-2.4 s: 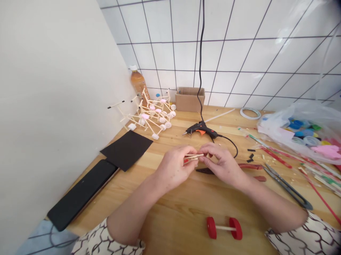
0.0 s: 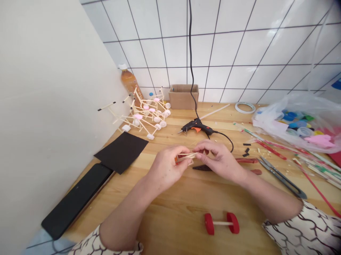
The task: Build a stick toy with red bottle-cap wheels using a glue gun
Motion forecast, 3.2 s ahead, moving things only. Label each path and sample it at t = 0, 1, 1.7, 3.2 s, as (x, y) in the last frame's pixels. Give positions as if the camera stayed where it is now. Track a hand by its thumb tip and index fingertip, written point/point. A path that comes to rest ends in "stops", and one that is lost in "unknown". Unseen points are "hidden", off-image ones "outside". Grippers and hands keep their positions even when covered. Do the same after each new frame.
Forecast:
black hot glue gun with orange trigger: (196, 125) (196, 125) (197, 123) (230, 124)
right hand: (196, 154)/(194, 155) (212, 131)/(211, 133) (199, 128)/(200, 125) (227, 138)/(227, 137)

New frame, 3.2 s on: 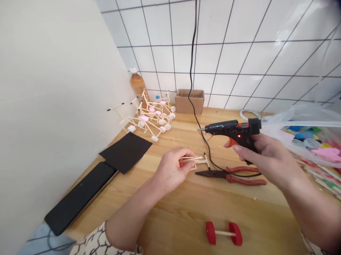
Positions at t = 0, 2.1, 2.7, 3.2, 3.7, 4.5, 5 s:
black hot glue gun with orange trigger: (237, 132) (236, 161) (237, 160) (232, 157) (231, 155) (233, 155) (235, 155)
right hand: (233, 146)/(233, 145) (240, 178)/(232, 169) (241, 178)/(234, 168) (237, 172)/(227, 159) (235, 169)/(229, 166) (239, 169)/(228, 159) (240, 172)/(231, 162)

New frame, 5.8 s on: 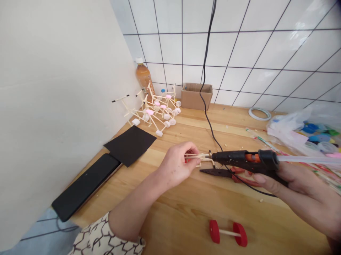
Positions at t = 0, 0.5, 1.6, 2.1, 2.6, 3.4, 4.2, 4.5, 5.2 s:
black hot glue gun with orange trigger: (249, 161) (247, 161) (247, 162) (251, 162) (244, 158) (244, 151) (249, 147) (250, 141) (228, 117)
right hand: (251, 178)/(242, 171) (250, 177)/(240, 170) (249, 179)/(238, 170) (252, 180)/(242, 173) (247, 174)/(240, 169) (248, 166)/(233, 156) (253, 160)/(242, 155) (256, 152)/(258, 163) (226, 124)/(230, 126)

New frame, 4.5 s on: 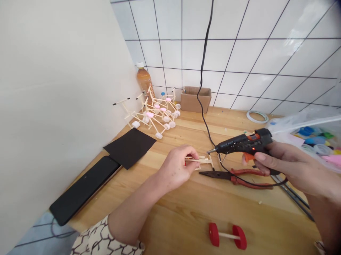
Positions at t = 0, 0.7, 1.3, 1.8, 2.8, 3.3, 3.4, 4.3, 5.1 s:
wooden stick frame with red cap wheel: (194, 160) (195, 160) (195, 160) (195, 160) (196, 160) (196, 162) (197, 163) (195, 171) (197, 169)
black hot glue gun with orange trigger: (248, 144) (226, 119) (223, 115) (218, 118) (220, 120) stops
left hand: (198, 163)/(198, 162) (197, 163)/(199, 162) (199, 163)/(199, 162) (198, 163)/(199, 162) (196, 163)/(198, 162) (195, 163)/(199, 164) (196, 164)/(199, 165) (193, 173)/(200, 171) (197, 169)/(198, 169)
right hand: (254, 154)/(256, 164) (225, 127)/(229, 129) (222, 119)/(223, 119) (216, 120)/(219, 117) (208, 161)/(213, 171) (200, 171)/(201, 180) (201, 172)/(200, 180) (198, 169)/(201, 181) (197, 169)/(201, 181)

